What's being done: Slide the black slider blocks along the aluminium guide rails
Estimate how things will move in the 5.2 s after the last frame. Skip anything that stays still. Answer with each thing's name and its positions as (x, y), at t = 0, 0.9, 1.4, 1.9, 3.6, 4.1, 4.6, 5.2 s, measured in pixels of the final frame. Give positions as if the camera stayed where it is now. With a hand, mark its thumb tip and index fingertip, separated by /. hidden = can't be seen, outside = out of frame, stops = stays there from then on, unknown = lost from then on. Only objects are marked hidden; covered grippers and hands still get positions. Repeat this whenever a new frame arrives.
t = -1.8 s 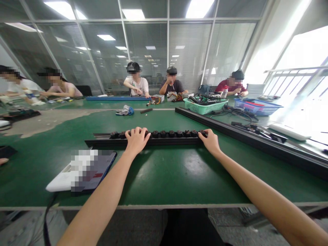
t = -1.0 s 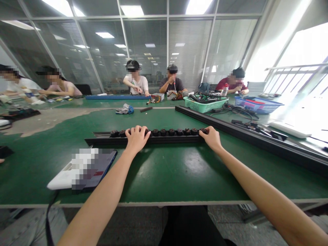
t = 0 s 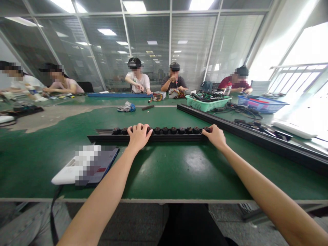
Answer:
black slider block: (208, 130) (209, 130) (210, 130) (212, 130) hidden (241, 138) stops

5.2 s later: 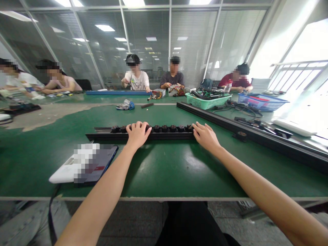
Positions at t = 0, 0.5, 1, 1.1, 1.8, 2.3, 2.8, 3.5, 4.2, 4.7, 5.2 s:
black slider block: (196, 128) (197, 128) (197, 128) (197, 128) (199, 128) (200, 128) (200, 127) (201, 127) (203, 127) stops
right hand: (195, 130)/(192, 125) (196, 130)/(192, 126) (197, 130)/(193, 126) (197, 130)/(193, 126) (199, 130)/(195, 126) (199, 130)/(195, 125) (199, 128)/(194, 125) (200, 128)/(195, 124) (202, 128)/(198, 124) stops

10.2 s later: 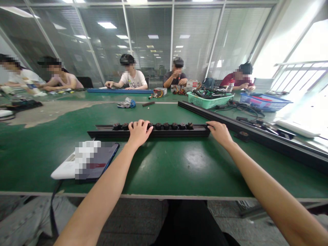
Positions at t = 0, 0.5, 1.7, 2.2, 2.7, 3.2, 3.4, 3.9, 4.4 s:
black slider block: (210, 126) (211, 127) (213, 127) (224, 129) (228, 131) (233, 133) stops
right hand: (209, 127)/(205, 123) (210, 127)/(205, 123) (214, 126)/(210, 124) (224, 130)/(220, 126) (222, 127)/(219, 121) (189, 134)/(186, 126) (188, 135)/(186, 127) (187, 136)/(185, 128) (189, 134)/(185, 128)

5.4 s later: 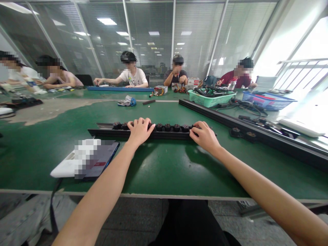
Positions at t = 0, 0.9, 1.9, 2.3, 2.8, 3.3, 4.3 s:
black slider block: (193, 128) (196, 128) (196, 127) (196, 127) (197, 127) (200, 127) (202, 126)
right hand: (191, 130)/(190, 134) (193, 130)/(194, 123) (194, 126)/(192, 124) (194, 126)/(192, 124) (195, 127)/(193, 124) (197, 127)/(196, 125) (200, 127)/(198, 125)

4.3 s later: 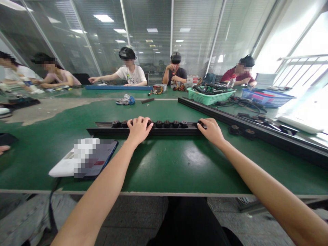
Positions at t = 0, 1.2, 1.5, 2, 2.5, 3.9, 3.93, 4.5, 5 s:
right hand: (198, 124)/(197, 123) (199, 125)/(199, 123) (199, 125)/(199, 123) (200, 125)/(200, 123) (199, 123)/(200, 124) (202, 123)/(202, 123) stops

